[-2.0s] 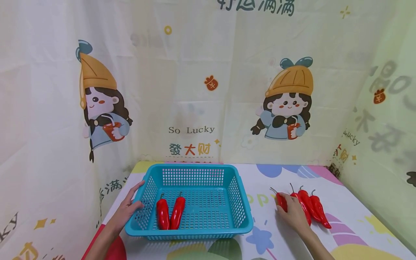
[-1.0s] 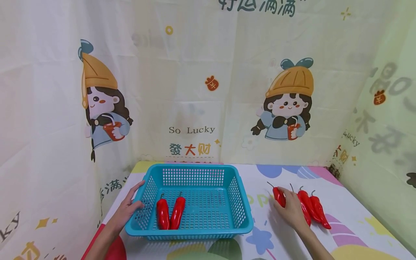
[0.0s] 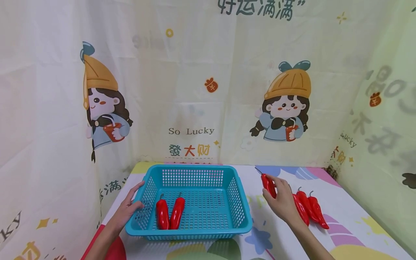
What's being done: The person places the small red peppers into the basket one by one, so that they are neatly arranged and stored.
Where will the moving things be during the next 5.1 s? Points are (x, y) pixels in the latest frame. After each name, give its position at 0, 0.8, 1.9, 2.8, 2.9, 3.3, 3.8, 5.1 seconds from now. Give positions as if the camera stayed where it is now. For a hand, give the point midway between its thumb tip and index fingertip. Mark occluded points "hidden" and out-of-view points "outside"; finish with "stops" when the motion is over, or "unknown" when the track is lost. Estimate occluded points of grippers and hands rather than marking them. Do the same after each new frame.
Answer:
small red pepper: (268, 186) (257, 178) (235, 171) (215, 172) (213, 173) (206, 181) (203, 186) (193, 205)
right hand: (266, 186) (253, 180) (231, 172) (212, 173) (210, 175) (202, 183) (199, 187) (189, 203)

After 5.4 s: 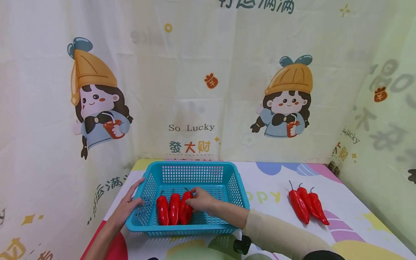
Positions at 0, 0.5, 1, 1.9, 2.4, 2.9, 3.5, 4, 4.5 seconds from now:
right hand: (187, 200) (191, 193) (199, 185) (217, 178) (228, 182) (241, 183) (251, 189) (254, 196) (259, 199)

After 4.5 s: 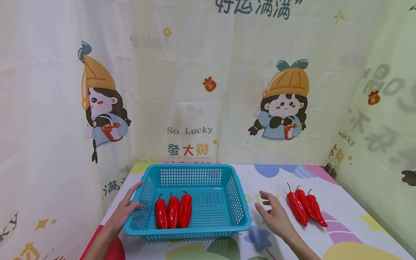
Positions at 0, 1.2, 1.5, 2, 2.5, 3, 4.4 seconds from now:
small red pepper: (297, 209) (297, 209) (293, 203) (294, 203) (293, 203) (293, 205) (284, 197)
right hand: (258, 201) (286, 199) (291, 201) (294, 203) (292, 207) (292, 209) (283, 197)

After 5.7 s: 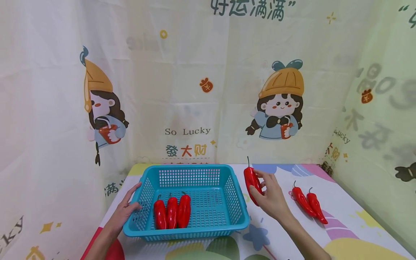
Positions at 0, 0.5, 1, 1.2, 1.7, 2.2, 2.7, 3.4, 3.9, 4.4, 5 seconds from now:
small red pepper: (253, 185) (240, 184) (227, 186) (222, 187) (211, 191) (203, 197) (201, 202) (198, 209) stops
right hand: (252, 183) (239, 183) (226, 184) (220, 185) (209, 189) (201, 194) (199, 202) (198, 204) (204, 193) (214, 188) (229, 186)

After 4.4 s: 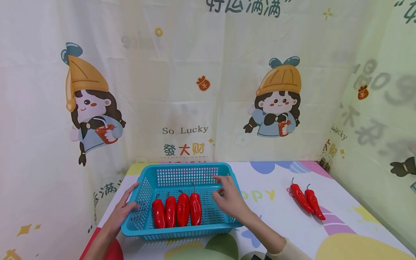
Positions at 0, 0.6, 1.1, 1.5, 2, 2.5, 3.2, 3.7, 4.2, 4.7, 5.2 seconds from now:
small red pepper: (301, 198) (301, 198) (301, 198) (301, 198) (301, 198) (301, 198) (301, 198) (297, 194) (294, 191) (297, 193) (297, 193)
right hand: (212, 186) (227, 184) (235, 183) (242, 184) (249, 188) (258, 191) (274, 191) (281, 192) (289, 191) (296, 194) (296, 194)

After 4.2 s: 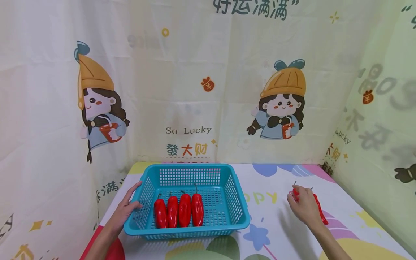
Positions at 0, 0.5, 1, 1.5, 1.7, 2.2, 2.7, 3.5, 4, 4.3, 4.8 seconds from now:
small red pepper: (297, 194) (300, 196) (300, 196) (299, 196) (296, 196) (294, 198) (293, 198) (284, 192) (278, 188) (274, 186) (266, 186)
right hand: (292, 194) (299, 197) (299, 197) (297, 196) (296, 198) (292, 201) (291, 200) (282, 193) (276, 190) (271, 188) (262, 187)

